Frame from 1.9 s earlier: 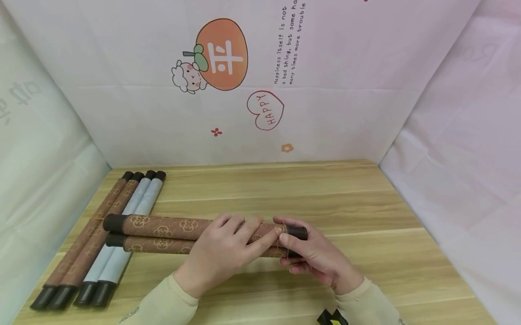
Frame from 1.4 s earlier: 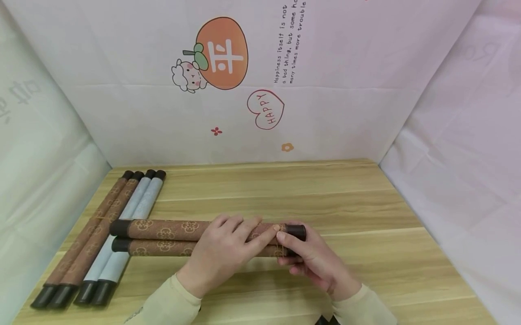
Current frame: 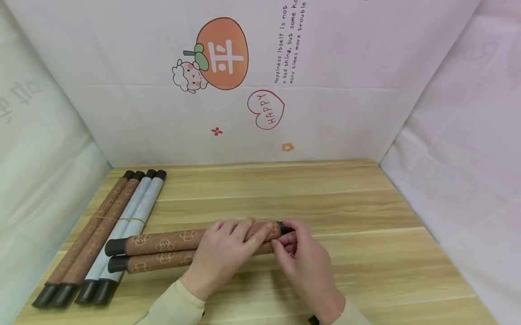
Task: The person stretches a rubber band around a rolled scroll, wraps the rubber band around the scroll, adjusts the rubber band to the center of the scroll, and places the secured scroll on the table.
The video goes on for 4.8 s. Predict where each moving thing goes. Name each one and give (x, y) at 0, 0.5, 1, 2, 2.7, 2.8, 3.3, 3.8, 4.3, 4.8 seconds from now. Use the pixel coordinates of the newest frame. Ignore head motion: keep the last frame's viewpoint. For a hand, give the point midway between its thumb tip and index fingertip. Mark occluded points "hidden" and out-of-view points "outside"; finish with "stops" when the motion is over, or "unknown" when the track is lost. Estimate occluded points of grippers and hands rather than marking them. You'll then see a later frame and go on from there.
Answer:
brown patterned scroll: (202, 246) (203, 249) (204, 250) (212, 257) (218, 259) (219, 260) (230, 254) (239, 248) (242, 245) (240, 241)
thin yellow rubber band: (277, 234) (277, 237) (281, 239) hidden hidden hidden hidden hidden hidden (295, 237)
left hand: (264, 231) (268, 234) (265, 232) (262, 241) (268, 248) (267, 248) (258, 248) (230, 246) (219, 245) (217, 240)
right hand: (284, 234) (289, 231) (296, 227) (285, 240) (272, 253) (274, 253) (282, 249) (289, 248) (291, 245) (303, 238)

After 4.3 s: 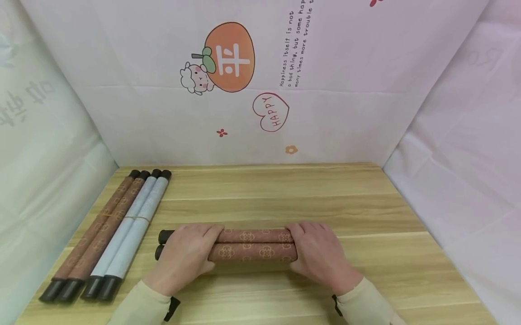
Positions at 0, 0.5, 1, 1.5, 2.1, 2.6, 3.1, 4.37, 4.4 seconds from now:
brown patterned scroll: (246, 246) (244, 242) (247, 243) (250, 246) (254, 247) (250, 243) (252, 244) (257, 248) (256, 248)
left hand: (224, 244) (222, 239) (225, 242) (229, 246) (236, 246) (229, 242) (231, 245) (237, 249) (237, 249)
right hand: (294, 246) (306, 239) (302, 240) (292, 243) (278, 248) (300, 241) (296, 244) (276, 249) (278, 249)

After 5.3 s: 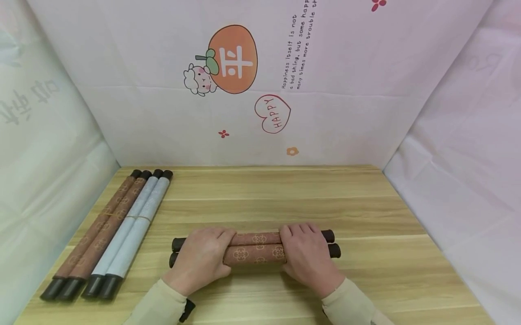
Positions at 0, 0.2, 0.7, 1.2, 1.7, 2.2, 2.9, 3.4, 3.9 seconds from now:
brown patterned scroll: (255, 248) (257, 250) (263, 251) (262, 253) (257, 249) (260, 250) (267, 255) (261, 252) (260, 252)
thin yellow rubber band: (282, 247) hidden hidden hidden (273, 247) (271, 248) (268, 248) stops
left hand: (237, 249) (239, 250) (244, 253) (244, 252) (238, 250) (241, 252) (247, 254) (243, 252) (241, 252)
right hand: (288, 251) (284, 252) (270, 253) (266, 255) (286, 250) (280, 253) (262, 256) (269, 253) (269, 246)

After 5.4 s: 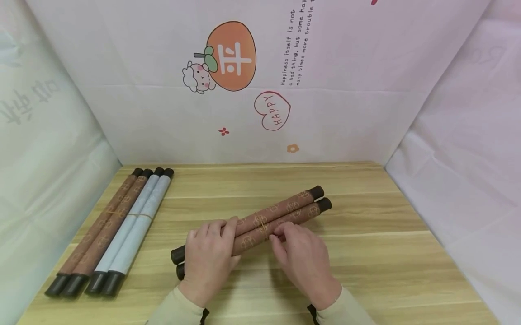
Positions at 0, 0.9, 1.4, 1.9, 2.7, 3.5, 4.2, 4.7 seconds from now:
brown patterned scroll: (258, 228) (258, 231) (260, 231) (261, 231) (257, 230) (209, 210) (173, 208) (167, 216)
thin yellow rubber band: (263, 227) (261, 228) (263, 230) (263, 231) (259, 228) (211, 203) (175, 203) (169, 209)
left hand: (242, 236) (258, 248) (261, 251) (261, 258) (256, 260) (211, 223) (170, 225) (163, 227)
right hand: (279, 237) (278, 235) (281, 236) (283, 239) (279, 237) (281, 235) (287, 229) (287, 232)

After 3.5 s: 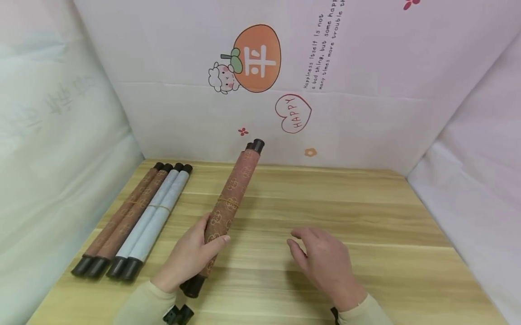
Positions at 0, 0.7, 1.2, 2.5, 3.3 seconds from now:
brown patterned scroll: (225, 208) (191, 203) (184, 210) stops
thin yellow rubber band: (228, 201) (193, 199) (187, 204) hidden hidden
left hand: (226, 221) (187, 220) (180, 221) (200, 207) (198, 202)

